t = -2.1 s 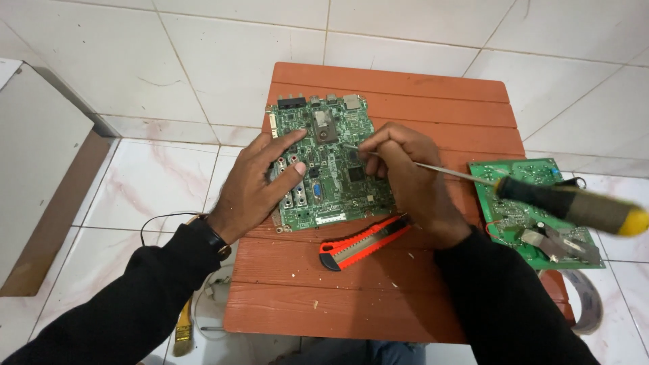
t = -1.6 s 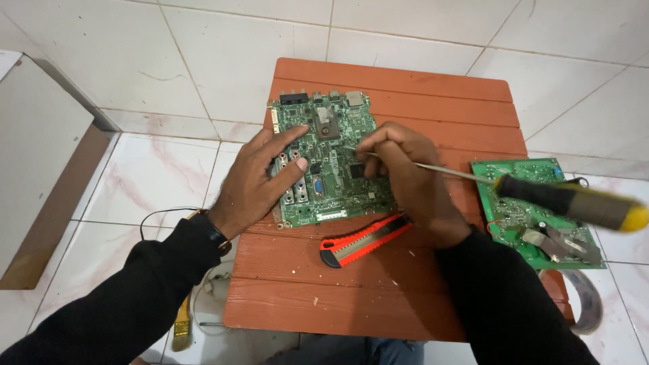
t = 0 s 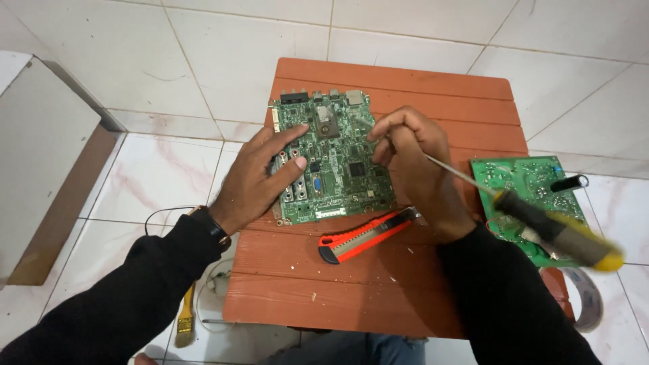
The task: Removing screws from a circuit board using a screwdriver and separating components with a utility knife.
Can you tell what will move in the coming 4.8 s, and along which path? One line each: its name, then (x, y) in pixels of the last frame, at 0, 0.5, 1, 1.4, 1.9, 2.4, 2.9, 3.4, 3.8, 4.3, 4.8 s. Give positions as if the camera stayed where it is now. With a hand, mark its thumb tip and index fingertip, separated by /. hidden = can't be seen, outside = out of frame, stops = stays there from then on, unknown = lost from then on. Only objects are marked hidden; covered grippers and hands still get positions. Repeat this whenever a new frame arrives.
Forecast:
dark green circuit board with ports: (328, 157) (329, 154) (308, 167) (297, 167) (304, 175) (296, 184) stops
black and yellow screwdriver: (499, 198) (486, 204) (529, 207) (529, 180) (523, 188) (512, 184) (531, 161) (518, 155) (548, 176) (555, 164) (549, 160)
left hand: (303, 159)/(306, 125) (296, 145)/(298, 122) (271, 130)/(284, 106) (269, 130)/(272, 105) (288, 150)/(261, 112) (287, 156)/(271, 114) stops
right hand: (396, 131)/(372, 132) (400, 116)/(382, 107) (412, 120)/(389, 113) (402, 136)/(375, 132) (403, 136)/(375, 132) (393, 140)/(370, 139) (394, 146)/(368, 147) (390, 148)/(370, 157) (417, 129)/(393, 123) (415, 136)/(393, 135) (397, 135)/(385, 132)

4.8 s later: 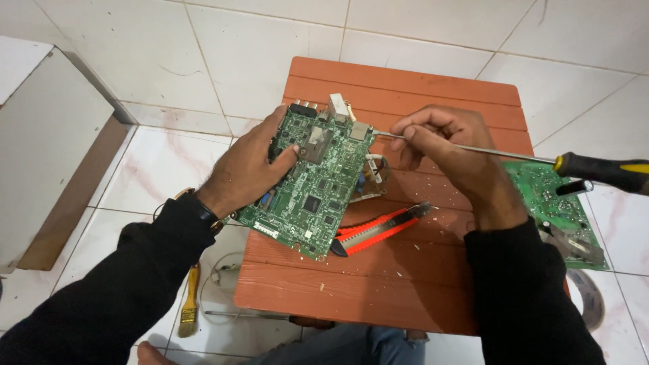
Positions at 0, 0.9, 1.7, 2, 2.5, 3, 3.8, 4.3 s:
black and yellow screwdriver: (561, 163) (556, 155) (567, 162) (563, 166) (561, 154) (565, 137) (577, 154) (571, 160)
right hand: (408, 134)/(397, 131) (407, 130)/(394, 132) (411, 142)/(387, 149) (412, 137)/(389, 139) (414, 140)/(392, 142) (415, 149)/(392, 154) (422, 139)/(396, 140) (421, 140)/(396, 141)

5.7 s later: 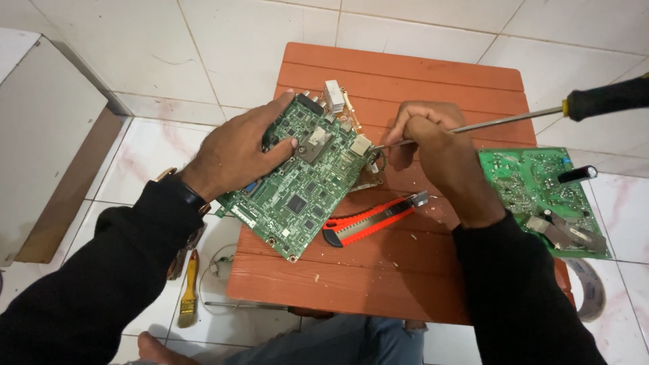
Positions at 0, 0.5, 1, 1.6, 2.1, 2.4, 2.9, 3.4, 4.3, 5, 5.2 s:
black and yellow screwdriver: (568, 107) (563, 102) (564, 117) (545, 131) (540, 141) (534, 145) (523, 151) (552, 150) (558, 161) (536, 159) (530, 167)
left hand: (294, 140)/(289, 97) (293, 142)/(289, 98) (291, 140)/(283, 92) (289, 136)/(281, 91) (289, 135)/(278, 90) stops
right hand: (409, 135)/(384, 144) (405, 136)/(383, 147) (412, 128)/(389, 131) (408, 123)/(386, 126) (403, 124)/(385, 126) (397, 125)/(378, 129) (402, 123)/(385, 128) (409, 122)/(389, 123) (413, 118)/(394, 120) (401, 122)/(385, 126) (398, 126)/(383, 127)

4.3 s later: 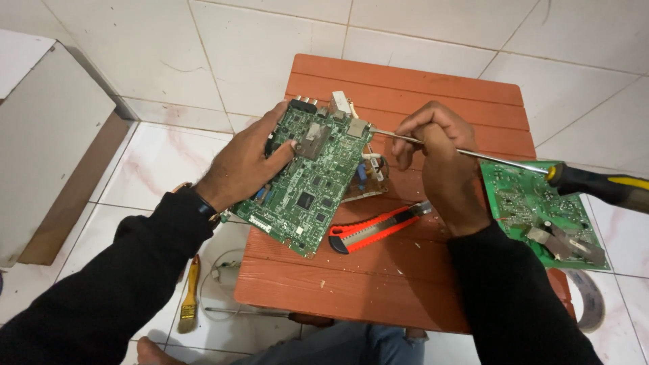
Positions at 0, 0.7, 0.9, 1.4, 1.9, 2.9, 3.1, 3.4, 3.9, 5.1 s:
black and yellow screwdriver: (554, 175) (533, 173) (528, 181) (513, 177) (507, 162) (514, 133) (514, 126) (510, 123) (509, 119) (560, 138)
left hand: (295, 146)/(285, 105) (294, 144)/(281, 104) (294, 144)/(282, 105) (294, 142)/(282, 101) (296, 143)/(284, 99) (300, 147)/(294, 102) (298, 149)/(298, 102) (300, 153)/(298, 104) (301, 158)/(301, 109) (305, 162)/(303, 100)
right hand: (414, 132)/(396, 134) (403, 135)/(388, 139) (401, 139)/(385, 139) (402, 130)/(379, 127) (402, 131)/(377, 133) (412, 140)/(390, 148) (410, 143)/(390, 154) (404, 147)/(389, 160) (402, 146)/(392, 164) (431, 128)/(413, 128)

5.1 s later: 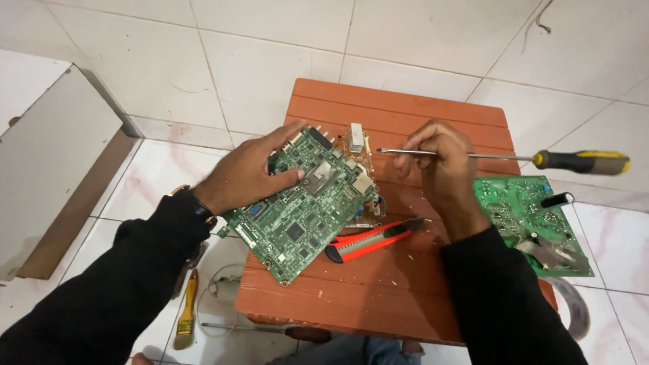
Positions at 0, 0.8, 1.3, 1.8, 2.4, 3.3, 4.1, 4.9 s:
dark green circuit board with ports: (299, 203) (316, 209) (358, 199) (331, 211) (335, 192) (345, 198) stops
black and yellow screwdriver: (538, 159) (517, 168) (511, 167) (509, 168) (538, 193) (547, 169) (542, 182) (535, 178)
left hand: (304, 179)/(303, 122) (314, 180)/(340, 119) (330, 210)/(361, 137) (342, 209)/(351, 139) (346, 158)/(347, 130) (341, 205)/(327, 151) stops
right hand: (422, 149)/(405, 149) (403, 157)/(388, 161) (399, 158)/(385, 164) (396, 154)/(383, 162) (435, 134)/(421, 130) (409, 157)/(399, 171) (405, 159)/(393, 186) (397, 165)/(384, 189)

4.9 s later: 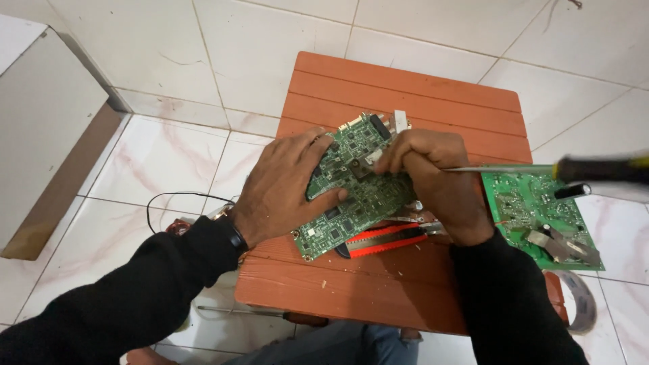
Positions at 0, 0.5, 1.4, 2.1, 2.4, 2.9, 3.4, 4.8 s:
black and yellow screwdriver: (558, 169) (647, 80) (425, 108) (410, 115) stops
roll of clear tape: (568, 301) (568, 301) (568, 301) (568, 301) (568, 301) (568, 301) (568, 301) (505, 292)
left hand: (347, 193)/(332, 135) (344, 189)/(332, 138) (337, 179)/(333, 139) (337, 180)/(331, 140) (338, 177)/(332, 136) (334, 181)/(330, 140) (337, 177)/(333, 138) (334, 173)/(326, 137)
right hand: (407, 151)/(392, 176) (496, 126)/(480, 123) (437, 147)/(442, 139) (434, 152)/(429, 144) (448, 168)/(447, 161) (389, 239)/(395, 223) (438, 246)/(426, 240) (508, 261)/(503, 253)

